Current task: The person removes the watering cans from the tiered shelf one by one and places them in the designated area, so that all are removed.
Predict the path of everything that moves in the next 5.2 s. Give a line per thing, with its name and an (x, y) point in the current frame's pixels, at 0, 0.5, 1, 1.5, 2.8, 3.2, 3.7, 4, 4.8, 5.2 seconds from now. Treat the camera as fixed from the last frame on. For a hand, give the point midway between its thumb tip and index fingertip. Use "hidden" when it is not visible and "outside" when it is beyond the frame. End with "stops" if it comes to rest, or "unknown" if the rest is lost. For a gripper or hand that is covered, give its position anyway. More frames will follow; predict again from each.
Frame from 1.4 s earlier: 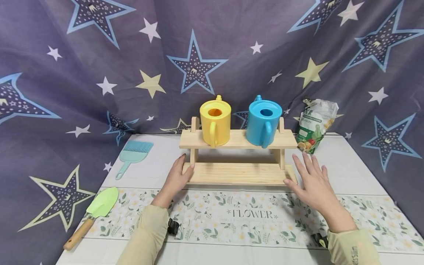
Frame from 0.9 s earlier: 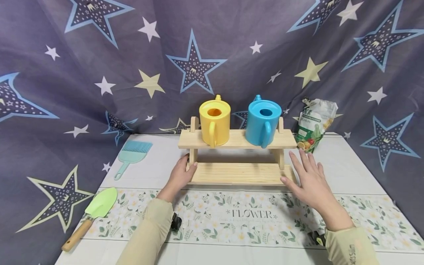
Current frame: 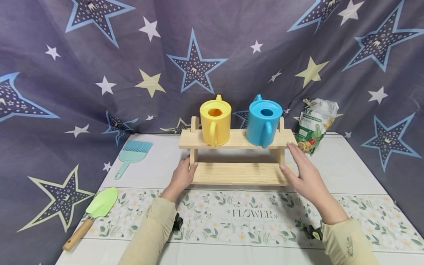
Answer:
blue watering can: (264, 123) (264, 123) (264, 123) (264, 123) (264, 123) (264, 123) (264, 123) (266, 123) (276, 125) (285, 126)
right hand: (279, 154) (279, 146) (278, 143) (271, 140) (260, 137) (259, 139) (261, 139) (264, 139) (277, 141) (285, 143)

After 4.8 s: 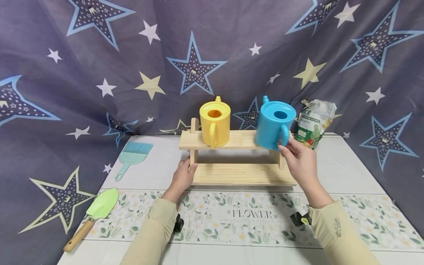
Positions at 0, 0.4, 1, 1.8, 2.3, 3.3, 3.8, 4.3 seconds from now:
blue watering can: (275, 126) (284, 127) (297, 128) (311, 131) (320, 134) (330, 142) (332, 148) (329, 151)
right hand: (276, 141) (284, 143) (297, 145) (312, 149) (322, 152) (331, 160) (334, 164) (332, 168)

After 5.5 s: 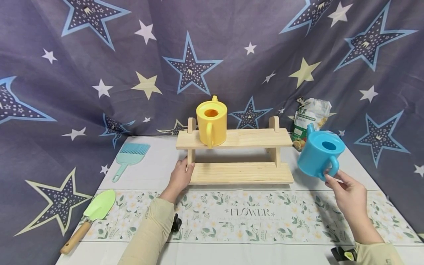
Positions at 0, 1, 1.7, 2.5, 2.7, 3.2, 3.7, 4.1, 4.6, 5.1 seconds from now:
blue watering can: (321, 154) (315, 158) (312, 163) (311, 165) stops
right hand: (323, 170) (318, 176) (314, 178) (312, 180) (312, 182) (310, 187) (311, 187) (321, 179) (320, 167) (299, 159)

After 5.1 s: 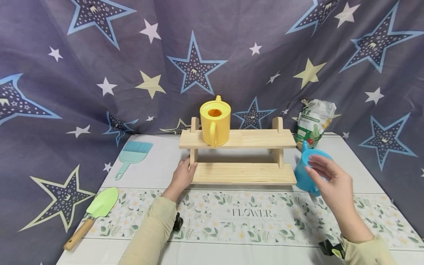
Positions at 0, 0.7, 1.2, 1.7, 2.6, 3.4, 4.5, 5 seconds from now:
right hand: (303, 161) (282, 154) (272, 152) (258, 149) (242, 142) (233, 143) (209, 144) (206, 143)

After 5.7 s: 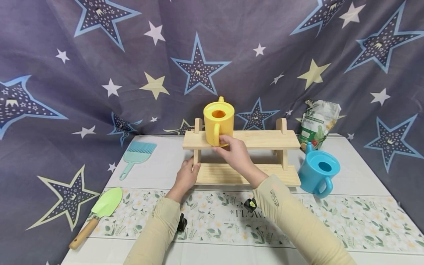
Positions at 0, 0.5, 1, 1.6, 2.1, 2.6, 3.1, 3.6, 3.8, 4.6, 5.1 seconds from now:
yellow watering can: (219, 124) (219, 124) (219, 124) (220, 124) (222, 125) (233, 124) (242, 126) (253, 128) (257, 128) (275, 131) (286, 132)
right hand: (210, 144) (212, 145) (218, 144) (221, 141) (225, 141) (235, 141) (246, 143) (256, 147) (260, 147) (278, 150) (289, 152)

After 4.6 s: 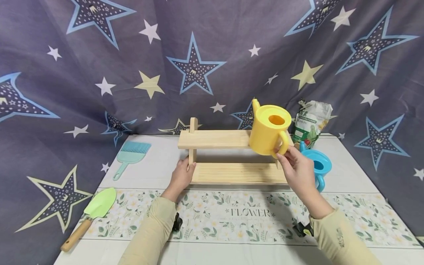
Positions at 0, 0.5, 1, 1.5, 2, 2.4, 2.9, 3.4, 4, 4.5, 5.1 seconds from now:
yellow watering can: (270, 130) (280, 131) (292, 133) (305, 135) (318, 136) (330, 138) (343, 141) (353, 143) (365, 145) (366, 148) (361, 154)
right hand: (272, 149) (284, 151) (295, 154) (308, 156) (320, 157) (332, 159) (345, 163) (355, 164) (364, 165) (367, 167) (362, 173)

